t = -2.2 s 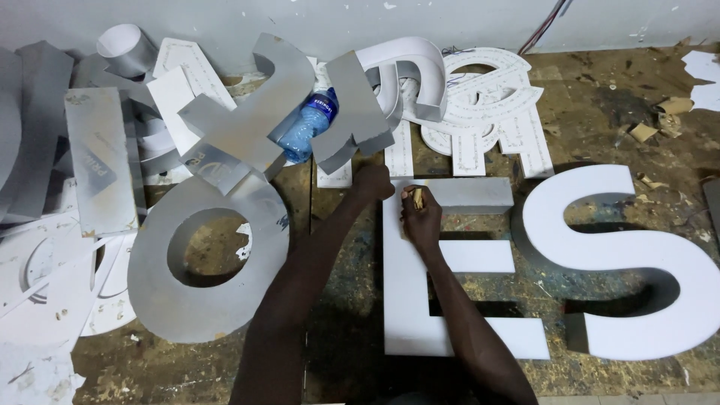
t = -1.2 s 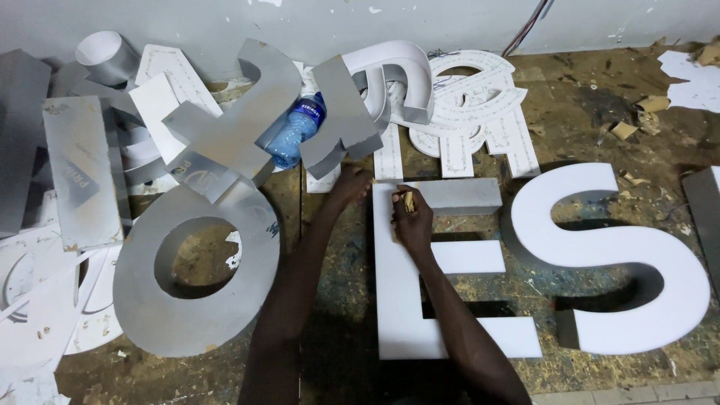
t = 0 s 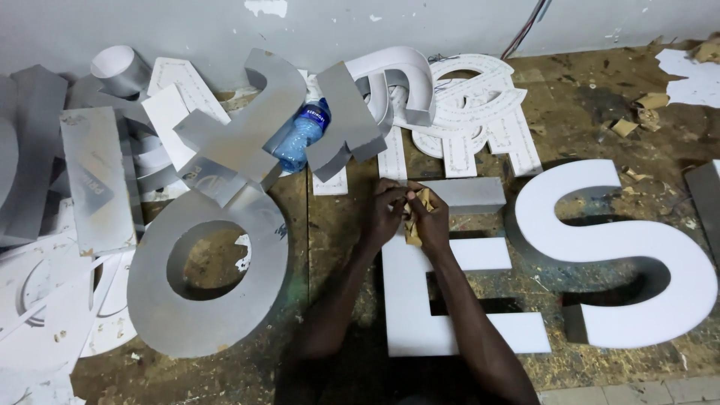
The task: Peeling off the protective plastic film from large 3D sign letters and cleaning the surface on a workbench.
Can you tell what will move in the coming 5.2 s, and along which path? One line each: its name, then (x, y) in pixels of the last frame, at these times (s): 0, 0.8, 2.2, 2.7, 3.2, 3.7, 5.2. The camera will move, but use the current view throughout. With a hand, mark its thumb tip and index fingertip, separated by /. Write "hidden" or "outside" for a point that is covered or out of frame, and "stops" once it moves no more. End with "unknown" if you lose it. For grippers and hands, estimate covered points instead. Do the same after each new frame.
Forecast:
crumpled wad of brown protective film: (416, 214) (457, 211) (455, 214) (453, 213) (453, 212) (453, 213) (453, 203)
left hand: (404, 200)/(413, 193) (415, 202)/(417, 199) (414, 203)/(423, 201) (416, 204)/(424, 201) (422, 201)/(424, 201) (416, 210)/(411, 202) (410, 193)/(413, 190)
right hand: (410, 192)/(410, 184) (447, 202)/(445, 198) (442, 204)/(443, 199) (442, 203)/(442, 198) (442, 203)/(442, 198) (441, 204)/(442, 199) (450, 189)/(450, 190)

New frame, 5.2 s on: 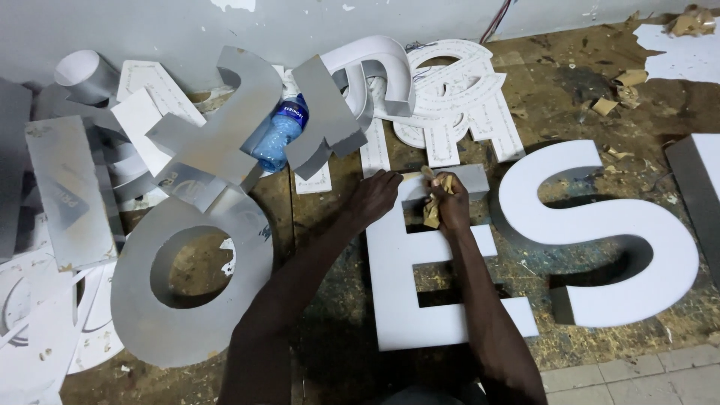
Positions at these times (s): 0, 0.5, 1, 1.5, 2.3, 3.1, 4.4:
crumpled wad of brown protective film: (439, 194) (498, 191) (428, 175) (533, 151) (414, 197) (414, 199) (456, 178)
left hand: (395, 186)/(398, 183) (393, 184)/(405, 176) (403, 181)/(408, 176) (401, 178)/(405, 174) (396, 178)/(403, 173) (396, 173)/(403, 170) (418, 196)/(419, 191)
right hand: (435, 179)/(435, 180) (487, 174)/(489, 176) (424, 181)/(436, 172) (530, 125)/(537, 136) (416, 202)/(409, 194) (414, 203)/(408, 194) (440, 172)/(440, 173)

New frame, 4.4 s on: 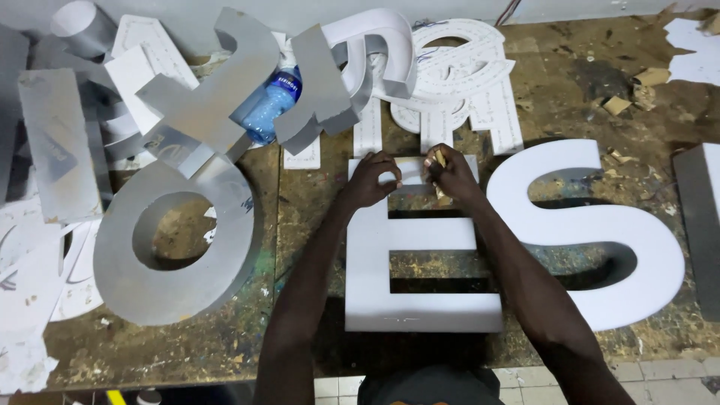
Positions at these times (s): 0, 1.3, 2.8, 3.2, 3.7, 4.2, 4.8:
crumpled wad of brown protective film: (439, 169) (436, 194) (389, 174) (400, 174) (416, 172) (434, 170) (569, 166)
left hand: (400, 183)/(401, 179) (423, 186)/(425, 170) (377, 175)/(383, 172) (378, 176)/(383, 174) (380, 174)/(383, 172) (405, 177)/(393, 164) (406, 179)/(390, 166)
right hand: (423, 161)/(423, 162) (420, 183)/(422, 167) (393, 183)/(396, 183) (399, 180)/(402, 173) (396, 186)/(395, 181) (425, 156)/(425, 167) (586, 150)/(580, 146)

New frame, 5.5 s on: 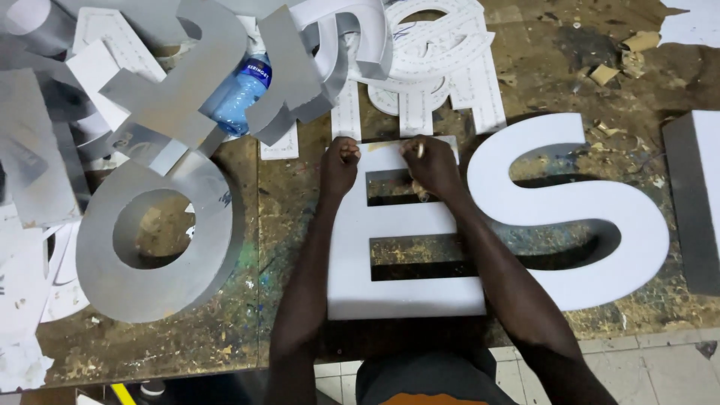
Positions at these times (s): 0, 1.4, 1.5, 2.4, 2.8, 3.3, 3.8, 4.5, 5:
crumpled wad of brown protective film: (419, 166) hidden hidden hidden hidden (409, 145) (481, 142) (517, 171) (475, 158)
left hand: (357, 151)/(355, 142) (358, 149)/(357, 144) (357, 149)/(356, 143) (358, 149)/(357, 143) (360, 151)/(357, 145) (376, 155)/(375, 146) (379, 156)/(378, 148) (391, 160)/(390, 151) (445, 142)/(439, 119)
right hand: (403, 148)/(402, 147) (368, 143)/(378, 145) (367, 143)/(378, 142) (373, 150)/(377, 144) (378, 144)/(386, 136) (408, 117)/(405, 125) (499, 107)/(493, 114) (530, 128)/(525, 134) (448, 130)/(459, 124)

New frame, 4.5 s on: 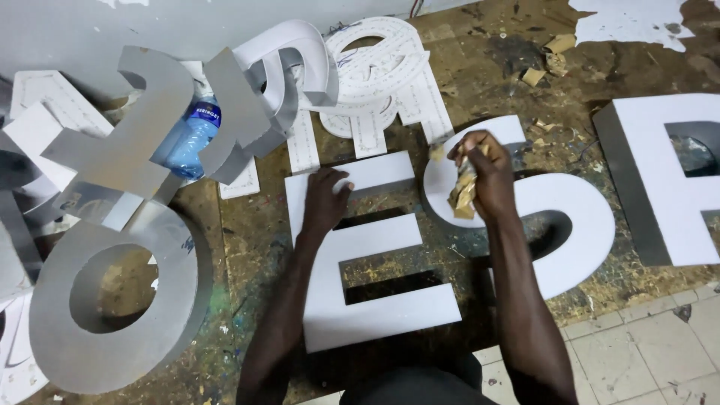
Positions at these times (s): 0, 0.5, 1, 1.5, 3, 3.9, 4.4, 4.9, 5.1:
crumpled wad of brown protective film: (465, 180) (430, 170) (428, 167) (431, 169) (421, 200) (532, 191) (675, 3) hidden hidden
left hand: (351, 184)/(349, 176) (399, 159)/(390, 138) (397, 159)/(391, 135) (398, 159)/(391, 140) (413, 173)/(416, 163) (526, 164)/(528, 158) (502, 184)/(505, 175) (376, 237)/(359, 224) (315, 291)/(298, 266)
right hand: (467, 139)/(465, 145) (400, 147)/(411, 140) (398, 152)/(409, 153) (406, 144)/(415, 149) (429, 205)/(428, 183) (534, 182)/(534, 199) (563, 104)/(589, 67) (420, 265)/(406, 252) (335, 284)/(331, 247)

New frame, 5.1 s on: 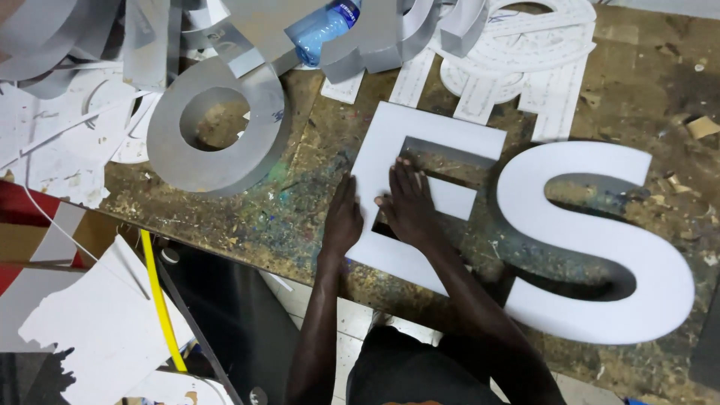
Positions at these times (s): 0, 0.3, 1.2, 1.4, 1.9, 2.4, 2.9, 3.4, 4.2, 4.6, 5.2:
white 3D letter E shell with gray sides: (419, 191) (411, 191) (360, 142) (321, 157) (320, 165) (365, 177) (370, 174) (375, 172) (382, 198) (367, 196) (367, 196)
flat E-shaped LED backing panel: hidden hidden (404, 207) (409, 202) (434, 188) (471, 225) (489, 225) (490, 193) (505, 195) (424, 190) (426, 179)
left hand: (355, 203)/(353, 176) (336, 183)/(340, 166) (358, 192)/(341, 156) (357, 208)/(352, 172) (362, 221)/(390, 200) (395, 209)/(437, 218) (396, 217)/(417, 214) (374, 234)/(386, 228) (374, 255)/(378, 264) (405, 112)/(405, 81) (402, 141)/(409, 125)
right hand: (375, 204)/(389, 174) (362, 226)/(341, 223) (453, 182)/(465, 154) (423, 224)/(438, 191) (462, 203)/(462, 165) (549, 193)/(589, 186) (582, 243)/(578, 236) (483, 198)/(521, 168) (531, 191)/(534, 154) (441, 185)/(439, 154) (446, 166)/(453, 134)

